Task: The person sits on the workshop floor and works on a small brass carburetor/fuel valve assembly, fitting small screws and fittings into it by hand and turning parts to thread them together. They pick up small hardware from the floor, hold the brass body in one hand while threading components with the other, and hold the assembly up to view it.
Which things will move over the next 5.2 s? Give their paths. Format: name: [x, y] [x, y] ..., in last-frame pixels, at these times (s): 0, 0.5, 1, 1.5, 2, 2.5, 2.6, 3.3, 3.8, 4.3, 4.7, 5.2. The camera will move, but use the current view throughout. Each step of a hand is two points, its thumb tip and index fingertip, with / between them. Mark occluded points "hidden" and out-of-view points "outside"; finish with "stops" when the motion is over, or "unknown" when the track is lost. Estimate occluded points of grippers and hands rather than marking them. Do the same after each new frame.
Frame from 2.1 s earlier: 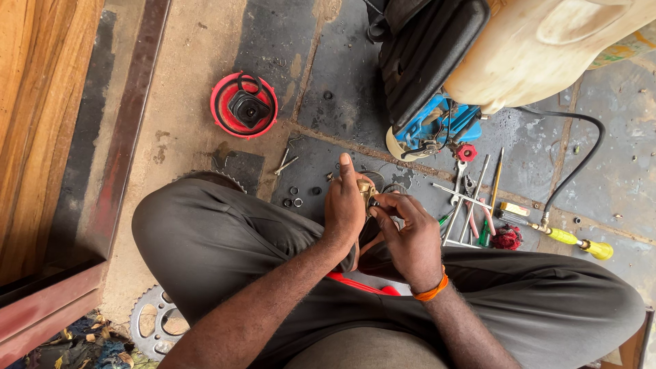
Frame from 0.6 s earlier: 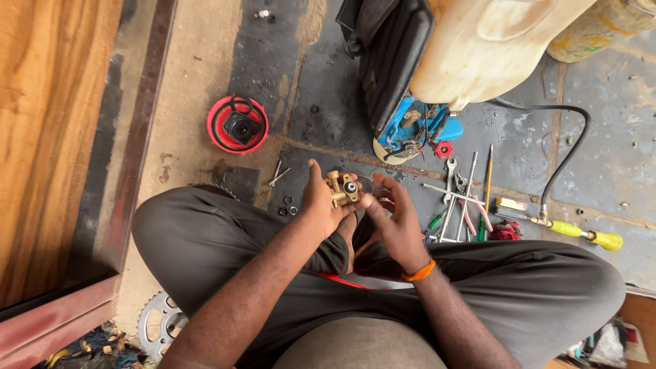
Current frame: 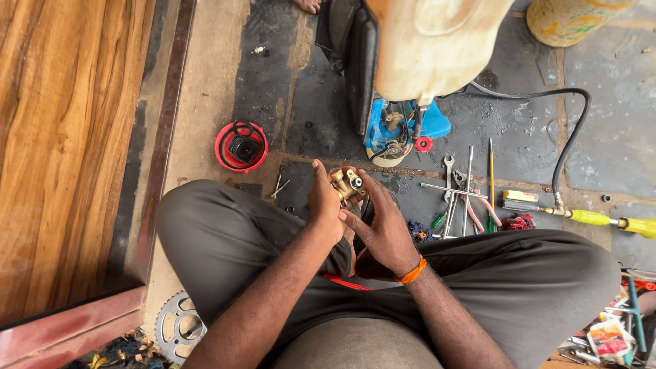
brass pump body: [346, 184] [412, 175] [480, 209] [432, 194] [378, 158] [383, 160] [382, 164] [306, 154] [361, 184] [390, 172] [387, 170] [384, 159]
brass valve with red knob and clear tube: [419, 145] [419, 145] [419, 145] [419, 145] [419, 145] [417, 149] [419, 150] [413, 164] [402, 159] [404, 159] [400, 159] [393, 153]
left hand: [313, 164]/[349, 172] [376, 147]/[409, 161] [476, 186]/[472, 193] [413, 149]/[437, 185] [352, 128]/[385, 149] [358, 136]/[385, 150] [357, 139]/[385, 153] [274, 142]/[303, 145] [342, 162]/[372, 172] [371, 142]/[397, 160] [367, 136]/[392, 157] [355, 130]/[377, 148]
right hand: [339, 218]/[362, 170] [406, 198]/[433, 162] [469, 228]/[481, 206] [419, 216]/[446, 186] [425, 127]/[445, 120] [407, 148]/[425, 146] [412, 151]/[425, 149] [431, 146]/[424, 153] [418, 140]/[407, 146] [420, 141]/[408, 141] [414, 140]/[404, 138] [411, 134]/[407, 140]

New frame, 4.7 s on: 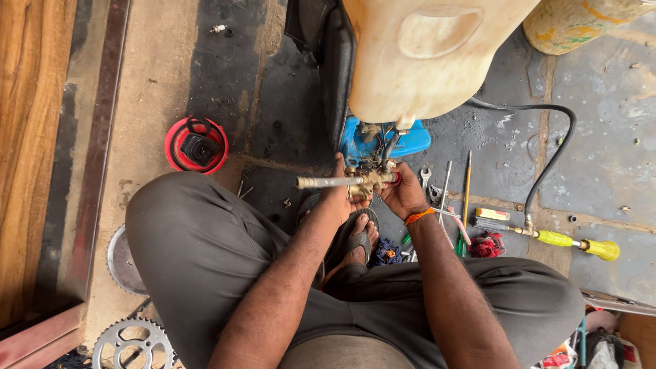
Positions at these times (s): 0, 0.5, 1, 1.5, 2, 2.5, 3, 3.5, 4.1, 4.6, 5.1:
brass pump body: [359, 189] [356, 177] [358, 177] [369, 175] [366, 175] [358, 173] [351, 171] [350, 173] [354, 174] stops
small metal bolt: [286, 203] [286, 203] [286, 203] [286, 203] [312, 201] [343, 199] [379, 197] [385, 187] [376, 181] [371, 182] [370, 183]
left hand: [339, 151]/[365, 173] [325, 144]/[350, 162] [324, 147]/[352, 153] [336, 153]/[368, 175] [336, 151]/[368, 176] [335, 141]/[363, 166] [328, 141]/[355, 163] [325, 143]/[354, 160] [328, 149]/[355, 163] [330, 145]/[360, 166] [332, 142]/[363, 165]
right hand: [390, 160]/[379, 157] [388, 153]/[383, 156] [450, 171]/[444, 180] [316, 219]/[313, 211] [288, 206]/[282, 199] [327, 226]/[320, 224] [391, 202]/[386, 194] [392, 184]/[391, 180] [378, 184]/[379, 179] [373, 189]/[377, 181] [371, 186]/[380, 187]

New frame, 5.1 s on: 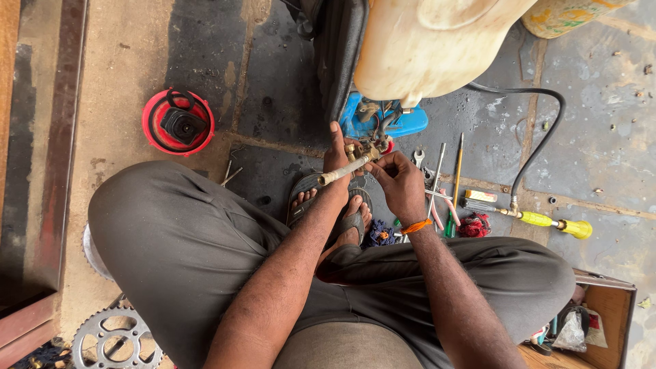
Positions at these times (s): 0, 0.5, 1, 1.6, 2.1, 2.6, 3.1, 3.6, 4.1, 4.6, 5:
right hand: [370, 167]/[379, 168] [371, 165]/[380, 167] [368, 169]/[375, 166] [368, 167]/[378, 171] [370, 166]/[376, 168] [409, 156]/[400, 147] [377, 129]/[373, 123] [364, 144]/[365, 136] [358, 145]/[359, 140] stops

